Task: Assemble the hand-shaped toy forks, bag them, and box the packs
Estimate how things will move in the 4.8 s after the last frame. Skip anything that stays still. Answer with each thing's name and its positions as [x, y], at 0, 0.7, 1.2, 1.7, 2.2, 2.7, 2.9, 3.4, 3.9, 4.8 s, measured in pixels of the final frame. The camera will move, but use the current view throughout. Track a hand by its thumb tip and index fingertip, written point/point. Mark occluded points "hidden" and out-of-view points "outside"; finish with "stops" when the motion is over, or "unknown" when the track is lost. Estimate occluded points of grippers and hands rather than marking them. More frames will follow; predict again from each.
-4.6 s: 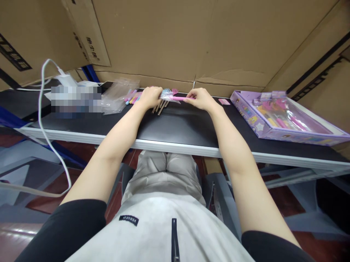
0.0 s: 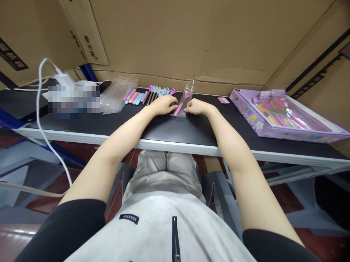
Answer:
pink hand-shaped fork with pink handle: [182, 104] [180, 103] [164, 102] [164, 104] [168, 104] stops
clear plastic sleeve bag: [183, 103] [181, 103] [166, 102] [166, 104] [170, 104] stops
small pink label card: [224, 100] [224, 100] [224, 100] [224, 100] [224, 100] [221, 98] [221, 98] [221, 96] [194, 93] [198, 93]
left hand: [175, 106]/[176, 105] [172, 108]/[170, 107] [165, 104]/[154, 106] [155, 109]/[150, 108] [155, 105]/[152, 106] [159, 97]/[159, 96] [159, 97]/[160, 96] [160, 98]/[160, 98] [167, 104]/[168, 99] [163, 106]/[166, 101]
right hand: [185, 112]/[188, 112] [183, 112]/[186, 112] [186, 111]/[188, 112] [200, 106]/[201, 108] [226, 100]/[229, 100] [222, 101]/[231, 100] [222, 102]/[230, 100] [225, 100]/[223, 99] [196, 96]/[199, 95] [199, 96]/[199, 93]

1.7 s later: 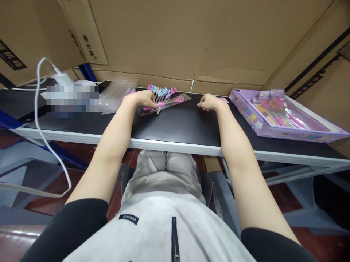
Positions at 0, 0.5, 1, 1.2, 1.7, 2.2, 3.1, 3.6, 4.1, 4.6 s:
pink hand-shaped fork with pink handle: [164, 104] [167, 104] [169, 104] [169, 104] [169, 103] [169, 103] [167, 104] [164, 104] [165, 104] [155, 105]
small pink label card: [225, 100] [225, 100] [221, 98] [220, 98] [221, 97] [194, 93] [198, 93] [197, 89] [199, 88] [199, 91]
left hand: [155, 109]/[149, 108] [155, 105]/[152, 106] [158, 97]/[159, 96] [158, 97]/[159, 96] [159, 98]/[160, 98] [167, 104]/[167, 99] [163, 106]/[166, 101] [157, 107]/[160, 102] [170, 106]/[170, 98] [190, 105]/[192, 94]
right hand: [199, 106]/[200, 108] [226, 100]/[228, 100] [222, 101]/[230, 100] [221, 102]/[230, 100] [225, 100]/[223, 99] [195, 96]/[199, 94] [199, 96]/[198, 93] [197, 93]/[200, 88] [197, 91]/[203, 86] [197, 93]/[203, 89]

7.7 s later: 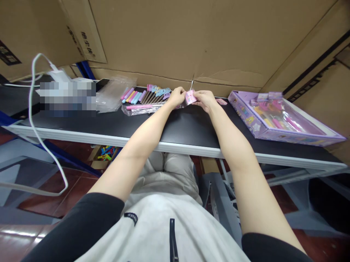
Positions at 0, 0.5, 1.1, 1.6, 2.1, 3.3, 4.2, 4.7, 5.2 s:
pink hand-shaped fork with pink handle: [150, 107] [150, 107] [150, 107] [150, 107] [150, 107] [162, 105] [148, 85] [151, 86] [157, 87]
clear plastic sleeve bag: [154, 108] [155, 108] [155, 108] [155, 108] [155, 107] [164, 105] [146, 84] [149, 84] [154, 84]
small pink label card: [190, 97] [190, 97] [189, 100] [187, 98] [187, 95] [186, 96] [120, 67] [123, 69] [132, 67]
right hand: [191, 95]/[192, 95] [191, 96]/[193, 95] [190, 98]/[192, 97] [186, 97]/[187, 97] [188, 93]/[190, 96] [188, 93]/[189, 96] [164, 102]/[169, 101] [168, 100]/[171, 101] [167, 101]/[167, 86]

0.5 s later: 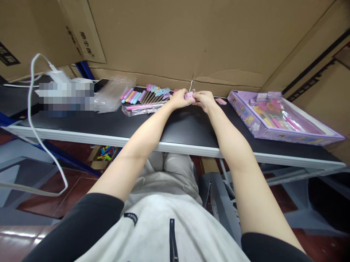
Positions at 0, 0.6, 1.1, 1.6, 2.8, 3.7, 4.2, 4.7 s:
pink hand-shaped fork with pink handle: [149, 107] [150, 107] [150, 107] [150, 107] [161, 105] [148, 85] [150, 86] [156, 87]
clear plastic sleeve bag: [154, 108] [154, 108] [154, 108] [154, 107] [164, 105] [145, 84] [148, 84] [154, 84]
small pink label card: [189, 97] [189, 100] [187, 98] [187, 95] [185, 96] [119, 67] [123, 69] [132, 67]
right hand: [191, 96]/[192, 95] [189, 98]/[191, 96] [185, 96]/[187, 97] [188, 93]/[190, 95] [187, 93]/[189, 96] [163, 102]/[169, 101] [167, 100]/[171, 101] [166, 100]/[167, 86]

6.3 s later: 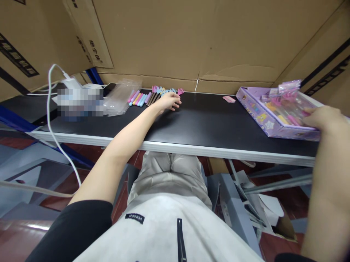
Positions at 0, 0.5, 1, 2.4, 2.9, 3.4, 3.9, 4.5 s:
pink hand-shaped fork with metal shaft: [176, 98] [176, 98] [176, 98] [181, 103] [183, 104] stops
pink tube handle: [135, 97] [135, 97] [135, 97] [135, 97] hidden hidden hidden [140, 84]
left hand: [180, 101]/[180, 99] [175, 95]/[174, 94] [170, 90]/[169, 88] [167, 101]/[163, 98] [151, 94]/[140, 89] [143, 95]/[135, 91] [143, 96]/[135, 94] [144, 85]/[139, 84]
right hand: [261, 109]/[266, 100] [249, 97]/[247, 88] [207, 95]/[200, 94] [181, 107]/[178, 105] stops

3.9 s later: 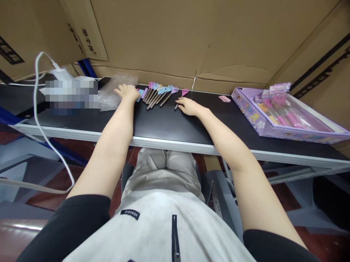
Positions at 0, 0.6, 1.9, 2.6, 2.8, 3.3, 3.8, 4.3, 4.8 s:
pink hand-shaped fork with metal shaft: [180, 100] [181, 100] [186, 103] [190, 103] [190, 103] [191, 104] [190, 100] [190, 98] [192, 95]
pink tube handle: hidden [137, 78] hidden [158, 93] [158, 93] [159, 95] [160, 95] [161, 94] [162, 92]
left hand: [139, 91]/[130, 89] [141, 80]/[136, 78] unknown
right hand: [179, 106]/[174, 102] [179, 106]/[174, 101] [183, 105]/[182, 98] [194, 105]/[191, 105] [196, 105]/[191, 104] [196, 105]/[190, 105] [194, 101]/[189, 102] [194, 99]/[189, 101] [195, 96]/[190, 97]

